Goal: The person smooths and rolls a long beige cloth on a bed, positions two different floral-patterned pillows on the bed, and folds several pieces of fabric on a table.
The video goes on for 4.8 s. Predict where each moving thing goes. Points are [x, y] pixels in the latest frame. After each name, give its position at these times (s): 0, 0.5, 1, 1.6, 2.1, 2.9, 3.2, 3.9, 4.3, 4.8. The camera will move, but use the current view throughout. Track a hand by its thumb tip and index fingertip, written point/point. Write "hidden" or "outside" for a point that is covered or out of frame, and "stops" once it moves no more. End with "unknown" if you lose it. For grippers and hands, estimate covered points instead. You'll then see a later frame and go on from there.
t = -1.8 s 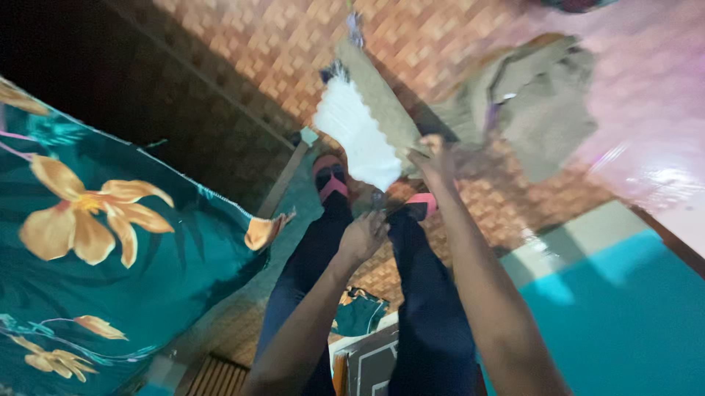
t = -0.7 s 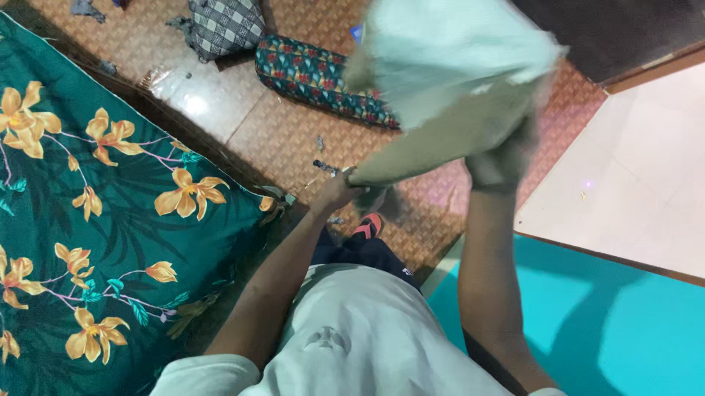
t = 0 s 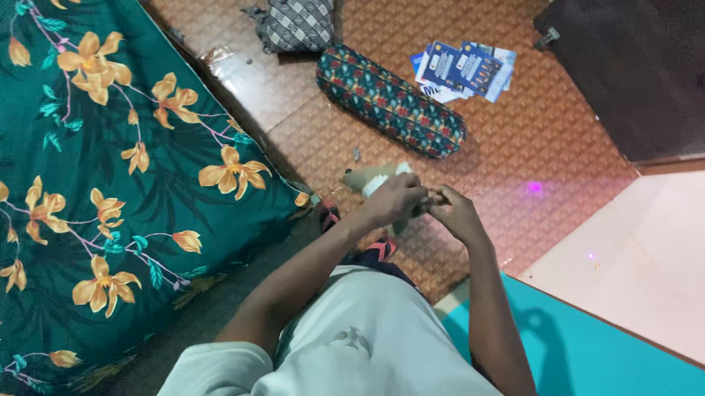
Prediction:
long beige quilted cloth: [383, 185] [387, 190] [429, 160] [416, 30] [363, 85] [348, 37] outside outside outside outside
left hand: [417, 207]/[425, 197] [397, 180]/[392, 153] [357, 175]/[359, 170] [273, 42]/[293, 30] [289, 66]/[293, 74] [293, 58]/[296, 63] outside outside outside outside
right hand: [423, 210]/[425, 185] [413, 172]/[413, 159] [476, 107]/[467, 103] [493, 75]/[489, 43] [416, 71]/[416, 74] outside/[386, 2] outside outside outside outside

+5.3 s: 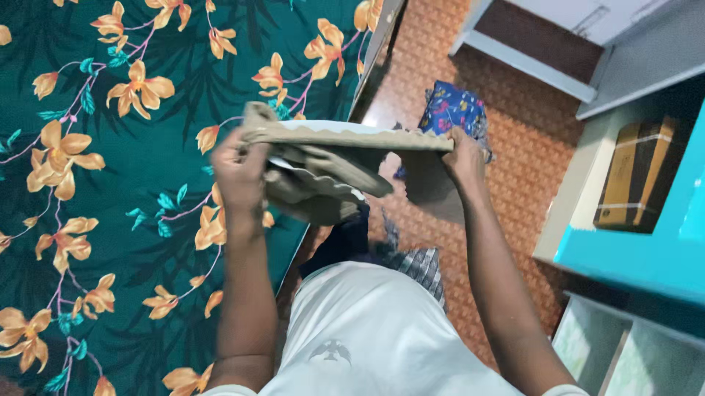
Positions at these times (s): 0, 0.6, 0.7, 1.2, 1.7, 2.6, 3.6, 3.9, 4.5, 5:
long beige quilted cloth: [325, 171] [286, 90] [291, 87] [324, 9] [306, 13] [287, 25] [245, 77] [240, 103] [238, 160] [209, 223]
left hand: [265, 142]/[267, 127] [234, 50]/[235, 54] [241, 65]/[242, 72] [268, 32]/[265, 46] [280, 35]/[269, 45] [291, 63]/[266, 67] [165, 198]/[164, 202] [190, 213]/[193, 221] [283, 289]/[269, 299] outside
right hand: [449, 147]/[447, 137] [433, 29]/[433, 29] [428, 14]/[429, 14] outside [332, 16]/[324, 14] [292, 83]/[286, 90] [299, 148]/[298, 152] [256, 181]/[232, 175] [194, 224]/[188, 222] [185, 277]/[153, 255]

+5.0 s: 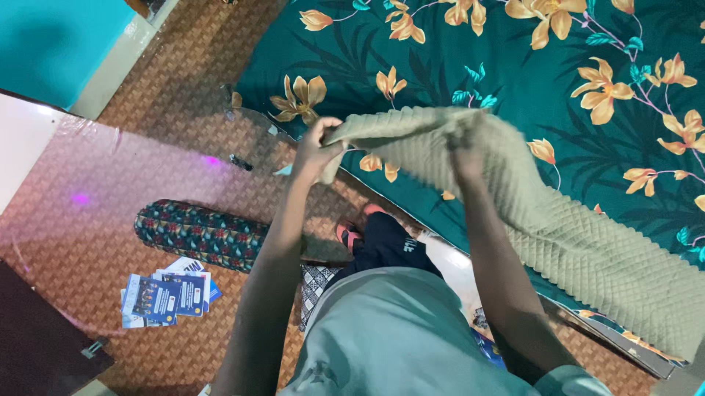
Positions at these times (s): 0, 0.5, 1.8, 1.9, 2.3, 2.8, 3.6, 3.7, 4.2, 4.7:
long beige quilted cloth: [520, 192] [461, 150] [424, 74] [434, 66] [427, 50] [450, 42] [443, 30] [438, 31] [418, 32] [406, 46]
left hand: [343, 146]/[339, 128] [319, 104]/[326, 88] [308, 24]/[326, 31] [305, 18]/[322, 26] outside outside outside outside outside outside
right hand: [445, 139]/[476, 115] [316, 118]/[319, 114] [270, 58]/[277, 66] [281, 66]/[280, 67] [316, 69]/[310, 72] [327, 25]/[328, 2] [293, 10]/[299, 23] [290, 11]/[292, 20] [272, 6]/[271, 12] [263, 9]/[263, 14]

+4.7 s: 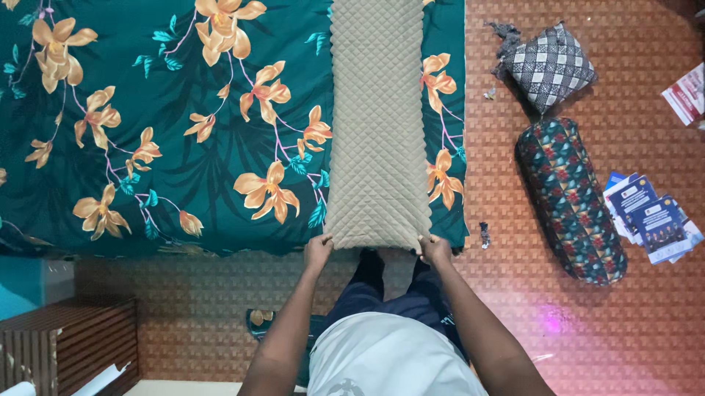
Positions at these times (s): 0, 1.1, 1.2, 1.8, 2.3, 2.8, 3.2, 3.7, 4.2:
long beige quilted cloth: [377, 77] [322, 55] stops
left hand: [332, 239]/[331, 232] [411, 259]/[404, 254] [432, 262]/[424, 257] [524, 241]/[518, 237] [509, 194]/[500, 192] [511, 99]/[500, 103] [511, 52]/[499, 59] outside outside
right hand: [416, 234]/[416, 236] [485, 261]/[480, 264] [505, 269]/[500, 271] [587, 300]/[576, 297] [593, 226]/[587, 230] [608, 88]/[597, 97] [613, 32]/[603, 40] outside outside

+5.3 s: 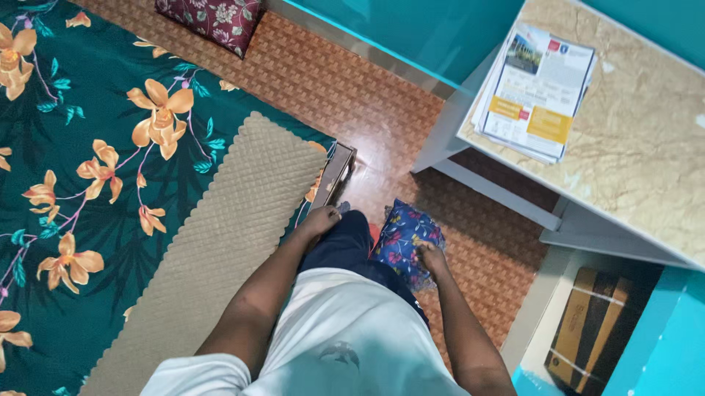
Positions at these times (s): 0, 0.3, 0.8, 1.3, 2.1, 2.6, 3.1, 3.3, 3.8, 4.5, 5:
maroon floral pillow: [211, 18] [211, 18] [211, 18] [211, 18] [211, 18] [211, 18] [211, 18] [215, 6] outside outside outside
left hand: [341, 216]/[338, 214] [349, 182]/[343, 183] [348, 92]/[348, 100] [317, 48]/[322, 53] outside outside/[207, 3] outside/[201, 5] outside/[204, 5] outside outside outside
right hand: [415, 238]/[409, 240] [407, 174]/[403, 176] [398, 62]/[397, 70] outside/[345, 3] outside outside [255, 5]/[253, 2] [244, 3]/[245, 6] outside outside outside

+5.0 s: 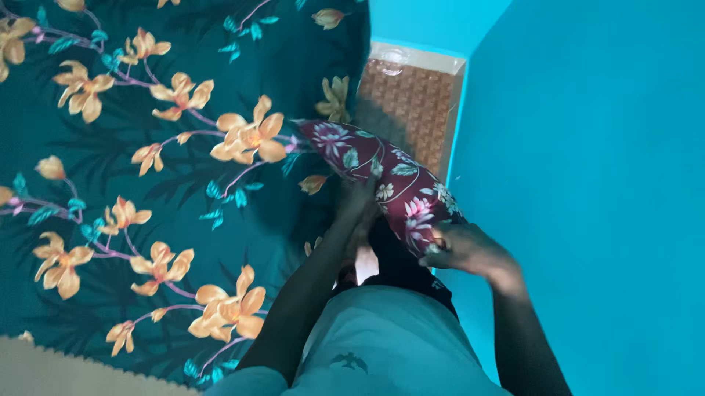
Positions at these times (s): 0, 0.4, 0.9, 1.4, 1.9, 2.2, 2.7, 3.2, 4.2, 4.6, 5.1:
maroon floral pillow: [391, 181] [378, 119] [368, 129] [346, 40] [304, 62] [284, 41] [262, 46] [261, 55] [236, 27] [236, 27] hidden
left hand: [378, 194]/[372, 172] [399, 128]/[394, 126] [378, 114]/[368, 130] outside [268, 16]/[268, 44] outside/[249, 16] [325, 39]/[299, 41] [328, 31]/[304, 28] [430, 135]/[431, 138] [423, 188]/[427, 190] [397, 285]/[399, 287]
right hand: [427, 262]/[439, 247] [507, 22]/outside [432, 143]/[420, 148] [380, 14]/[370, 23] outside outside outside [323, 12]/[298, 6] [387, 113]/[375, 117] [363, 183]/[359, 181] [345, 268]/[341, 264]

